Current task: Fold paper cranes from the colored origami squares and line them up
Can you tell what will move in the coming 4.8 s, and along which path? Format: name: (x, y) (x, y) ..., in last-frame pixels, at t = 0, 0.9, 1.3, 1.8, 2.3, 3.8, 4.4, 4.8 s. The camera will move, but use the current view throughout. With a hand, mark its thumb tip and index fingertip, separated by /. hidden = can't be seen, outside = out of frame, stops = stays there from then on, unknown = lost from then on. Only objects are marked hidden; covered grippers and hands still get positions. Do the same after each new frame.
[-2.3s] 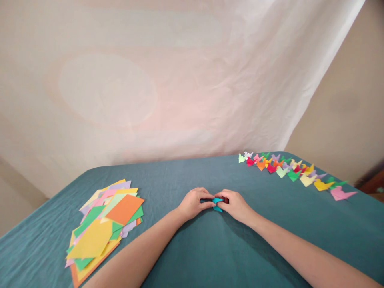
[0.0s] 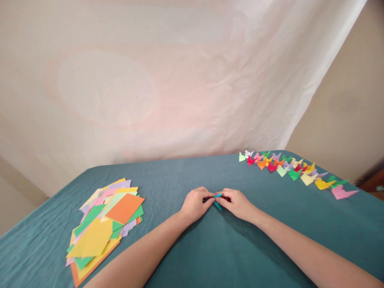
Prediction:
left hand: (213, 200)/(218, 198) (214, 199)/(214, 201) (213, 201)/(212, 202) (215, 200)/(214, 200) (214, 200)/(211, 202) (207, 202)/(215, 200) stops

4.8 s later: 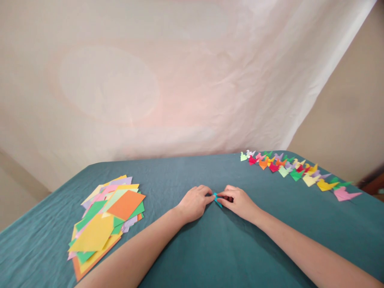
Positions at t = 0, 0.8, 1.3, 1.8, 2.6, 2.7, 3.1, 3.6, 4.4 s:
left hand: (209, 201)/(217, 200) (212, 207)/(220, 204) (214, 214)/(223, 209) (215, 213)/(221, 203) (213, 210)/(220, 205) (213, 210)/(219, 204) (213, 209)/(218, 205) (212, 210)/(217, 207) (209, 210)/(220, 205)

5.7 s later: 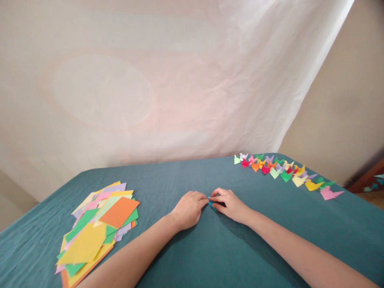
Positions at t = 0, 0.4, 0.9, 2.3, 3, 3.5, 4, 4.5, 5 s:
right hand: (213, 205)/(207, 202) (214, 207)/(207, 201) (217, 218)/(208, 202) (215, 204)/(210, 202) (213, 198)/(214, 202) (213, 196)/(214, 199) (213, 197)/(213, 198) (213, 197)/(213, 198) (214, 200)/(212, 202)

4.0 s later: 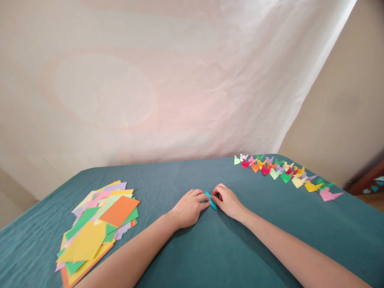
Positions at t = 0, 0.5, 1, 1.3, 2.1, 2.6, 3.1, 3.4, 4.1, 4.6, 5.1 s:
left hand: (205, 209)/(213, 206) (205, 209)/(214, 205) (203, 209)/(214, 206) (199, 206)/(213, 204) (200, 205)/(211, 203) (202, 205)/(211, 203) (201, 205)/(212, 199) (200, 202)/(211, 197) (199, 205)/(205, 201) (204, 211)/(209, 205) (203, 212)/(210, 204)
right hand: (213, 197)/(213, 198) (213, 197)/(213, 198) (214, 200)/(212, 202) (214, 203)/(213, 206) (217, 205)/(210, 204) (216, 207)/(210, 204) (216, 207)/(211, 205) (215, 207)/(211, 203) (219, 206)/(210, 206) stops

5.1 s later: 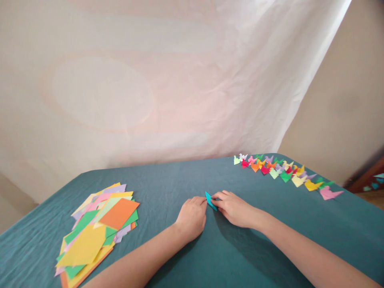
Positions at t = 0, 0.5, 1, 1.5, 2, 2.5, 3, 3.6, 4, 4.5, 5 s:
right hand: (220, 207)/(210, 206) (220, 208)/(207, 203) (219, 209)/(207, 204) (221, 207)/(208, 200) (220, 207)/(211, 206) (219, 205)/(211, 206) (218, 205)/(212, 206) (223, 207)/(208, 204) (228, 211)/(210, 211) (226, 209)/(210, 210) (224, 210)/(210, 210)

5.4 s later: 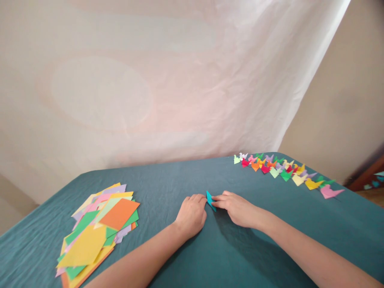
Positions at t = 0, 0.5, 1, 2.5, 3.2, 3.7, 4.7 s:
left hand: (204, 209)/(209, 203) (204, 207)/(209, 202) (206, 206)/(210, 202) (215, 215)/(216, 200) (215, 216)/(216, 201) (216, 217)/(217, 206) (214, 213)/(213, 199)

